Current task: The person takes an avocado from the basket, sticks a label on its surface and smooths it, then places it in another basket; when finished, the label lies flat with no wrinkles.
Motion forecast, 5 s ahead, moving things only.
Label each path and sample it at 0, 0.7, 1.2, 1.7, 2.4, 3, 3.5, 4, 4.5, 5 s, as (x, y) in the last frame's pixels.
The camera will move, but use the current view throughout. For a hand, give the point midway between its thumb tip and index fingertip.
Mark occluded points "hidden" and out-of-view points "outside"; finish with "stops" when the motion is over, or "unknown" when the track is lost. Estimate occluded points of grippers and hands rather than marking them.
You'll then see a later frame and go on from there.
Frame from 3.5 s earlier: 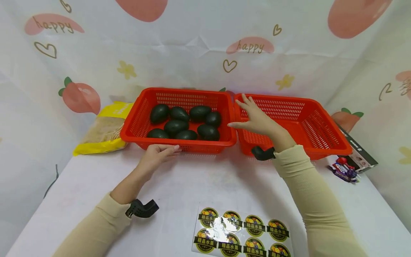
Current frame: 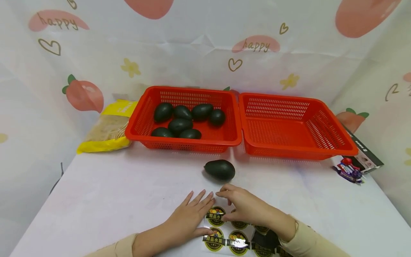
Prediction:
round black and gold label: (216, 216) (216, 216) (217, 212) (216, 213) (215, 218) (223, 172) (223, 168) (222, 170) (222, 169) (224, 167)
left hand: (213, 218) (214, 215) (214, 210) (215, 213) (212, 217) (212, 173) (215, 167) (217, 167) (218, 169) (223, 171)
right hand: (216, 208) (216, 213) (217, 210) (216, 212) (214, 214) (224, 168) (221, 164) (221, 166) (221, 165) (231, 157)

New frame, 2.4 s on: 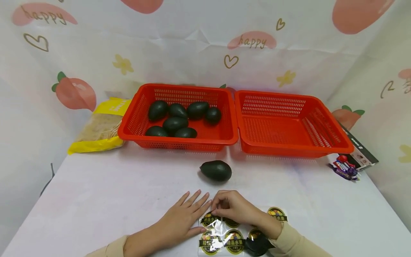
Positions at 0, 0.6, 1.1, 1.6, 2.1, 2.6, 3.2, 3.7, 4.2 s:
dark green avocado: (216, 171) (216, 171) (216, 173) (216, 173) (216, 173) (218, 171) (234, 169) (262, 116) (258, 129)
round black and gold label: (211, 219) (219, 172) (219, 168) (218, 170) (218, 168) (220, 166) (236, 166) (262, 112) hidden
left hand: (208, 218) (208, 173) (211, 166) (213, 167) (214, 168) (219, 171) (237, 169) (262, 116) (264, 114)
right hand: (210, 214) (220, 168) (217, 163) (217, 166) (217, 165) (227, 156) (297, 147) (294, 151) (293, 151)

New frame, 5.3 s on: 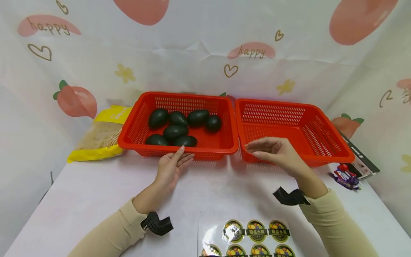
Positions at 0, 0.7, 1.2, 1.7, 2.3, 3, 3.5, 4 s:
dark green avocado: (213, 124) (213, 123) (215, 127) (213, 120) (214, 179) (215, 172) stops
glossy sticker sheet: (245, 243) (245, 243) (245, 243) (245, 243) (245, 243) (245, 243) (240, 238) (231, 226)
left hand: (183, 148) (183, 149) (183, 149) (183, 149) (183, 148) (193, 170) (216, 242) (215, 226)
right hand: (249, 150) (206, 118) (206, 125) (210, 120) (212, 180) (224, 178) (225, 210) (217, 211)

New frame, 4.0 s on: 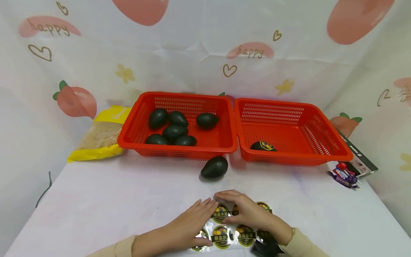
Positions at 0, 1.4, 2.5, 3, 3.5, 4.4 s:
dark green avocado: (215, 168) (214, 169) (217, 188) (216, 189) (217, 186) (257, 199)
round black and gold label: (220, 213) (229, 174) (222, 184) (221, 184) (221, 184) (263, 197)
left hand: (214, 225) (214, 170) (218, 186) (217, 183) (218, 182) (256, 155)
right hand: (216, 210) (232, 171) (219, 177) (221, 182) (218, 182) (257, 200)

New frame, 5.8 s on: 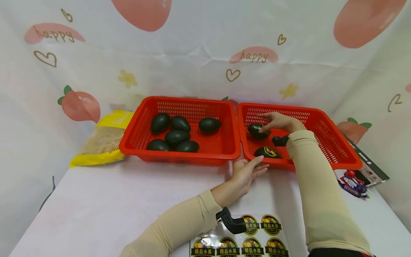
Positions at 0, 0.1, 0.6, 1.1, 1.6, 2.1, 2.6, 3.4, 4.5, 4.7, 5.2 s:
dark green avocado: (209, 125) (209, 125) (209, 125) (209, 125) (208, 126) (208, 119) (221, 178) stops
round black and gold label: (249, 225) (249, 225) (249, 225) (249, 225) (249, 225) (249, 225) (249, 225) (249, 225) (230, 215) (230, 215) (233, 202)
glossy sticker sheet: (238, 237) (238, 237) (238, 237) (238, 237) (238, 237) (238, 237) (238, 237) (235, 237) (221, 229) (222, 229) (219, 231)
left hand: (262, 158) (261, 158) (210, 159) (194, 154) (195, 154) (195, 154) (195, 154) (217, 249) (221, 231) (222, 231) (218, 227)
right hand: (257, 124) (256, 121) (247, 121) (207, 110) (203, 127) (205, 121) (214, 180) (229, 194) (227, 217) (227, 216) (234, 201)

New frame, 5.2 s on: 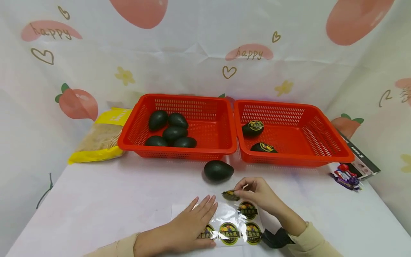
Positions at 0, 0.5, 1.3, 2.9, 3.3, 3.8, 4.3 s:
dark green avocado: (218, 171) (218, 173) (216, 185) (223, 184) (267, 150) (264, 122) (263, 134)
round black and gold label: (231, 195) (224, 172) (217, 183) (224, 179) (267, 145) (267, 117) (267, 131)
left hand: (216, 220) (219, 175) (217, 187) (225, 183) (268, 151) (269, 120) (266, 127)
right hand: (232, 195) (226, 169) (215, 177) (306, 155) stops

